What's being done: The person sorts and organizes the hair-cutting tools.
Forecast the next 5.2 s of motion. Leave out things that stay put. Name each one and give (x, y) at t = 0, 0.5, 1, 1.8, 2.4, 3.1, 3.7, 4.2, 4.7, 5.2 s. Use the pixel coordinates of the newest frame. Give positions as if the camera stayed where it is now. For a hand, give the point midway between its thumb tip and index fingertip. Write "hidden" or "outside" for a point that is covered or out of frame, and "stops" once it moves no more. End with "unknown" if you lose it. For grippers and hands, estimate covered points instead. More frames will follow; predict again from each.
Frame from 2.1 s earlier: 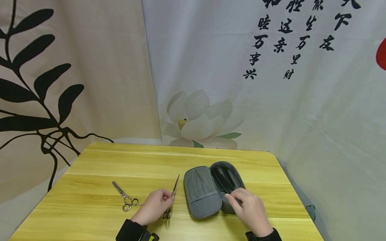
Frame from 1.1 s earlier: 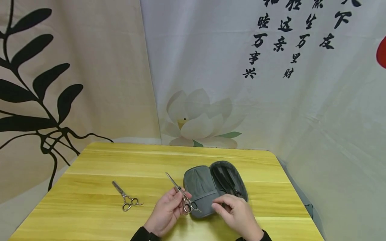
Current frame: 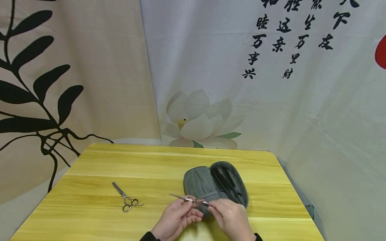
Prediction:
silver cutting scissors: (193, 201) (200, 195) (204, 191) (214, 182) (219, 187) (239, 206) (231, 210) (224, 208) (217, 205) (217, 204)
left hand: (192, 200) (186, 199) (186, 203) (192, 210) stops
right hand: (205, 206) (214, 198) (217, 198) (222, 196) (234, 201) (242, 211) (237, 216) (230, 219) (222, 215) (223, 216)

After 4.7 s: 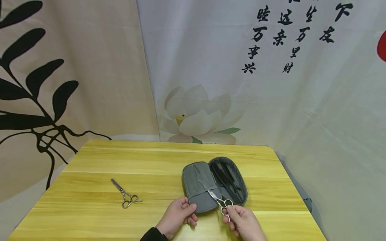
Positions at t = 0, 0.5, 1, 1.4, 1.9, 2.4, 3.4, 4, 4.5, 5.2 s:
silver cutting scissors: (217, 200) (217, 199) (214, 195) (213, 194) (212, 191) (211, 190) (210, 189) stops
right hand: (222, 210) (222, 210) (219, 208) (219, 205) (218, 202) (216, 203) (212, 210) stops

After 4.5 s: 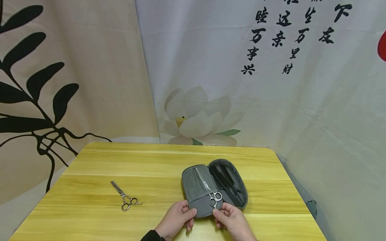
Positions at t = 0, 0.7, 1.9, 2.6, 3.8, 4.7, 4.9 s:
left hand: (195, 210) (196, 210) (196, 211) (196, 211) (196, 210) (144, 193) (133, 196)

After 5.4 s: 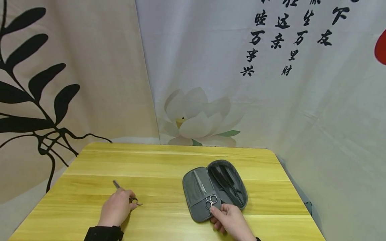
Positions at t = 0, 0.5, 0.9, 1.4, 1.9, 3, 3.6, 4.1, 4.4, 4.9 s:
silver thinning scissors: (125, 195) (127, 196) (125, 195) (123, 193) (117, 198) (161, 182) (199, 198) (202, 200) stops
left hand: (135, 203) (134, 202) (135, 202) (134, 201) (133, 197) (165, 178) (204, 207) (207, 210) (206, 210) (197, 200)

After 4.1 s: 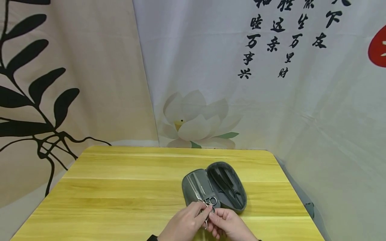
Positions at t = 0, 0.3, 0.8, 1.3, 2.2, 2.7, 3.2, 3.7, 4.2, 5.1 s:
silver thinning scissors: (200, 202) (200, 201) (200, 202) (196, 222) (189, 205) (189, 204) (190, 206) (194, 204) (197, 202) (199, 200)
left hand: (206, 212) (205, 212) (196, 202) (202, 210) (193, 208) (191, 211) (194, 209) (185, 199) (186, 203) (189, 205)
right hand: (207, 221) (207, 216) (210, 216) (207, 221) (204, 214) (201, 223) (203, 219) (204, 216) (206, 214) (211, 211)

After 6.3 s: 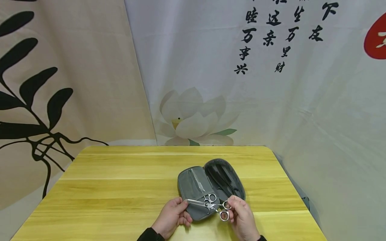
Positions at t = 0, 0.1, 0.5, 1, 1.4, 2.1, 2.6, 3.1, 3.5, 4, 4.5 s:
silver thinning scissors: (211, 206) (211, 206) (214, 207) (213, 203) (211, 203) (204, 203) (203, 201) (195, 200) stops
gray zippered tool case: (210, 189) (211, 189) (208, 187) (195, 178) (190, 176) (189, 176) (190, 177) (190, 176) (192, 178) (196, 181) (196, 181)
left hand: (188, 203) (188, 203) (186, 202) (183, 197) (180, 196) (182, 197) (184, 197) (185, 199) (186, 201) (188, 203) (188, 204)
right hand: (226, 204) (227, 204) (229, 203) (227, 202) (224, 202) (217, 204) (214, 205) (207, 207) (206, 210) (206, 212) (207, 213)

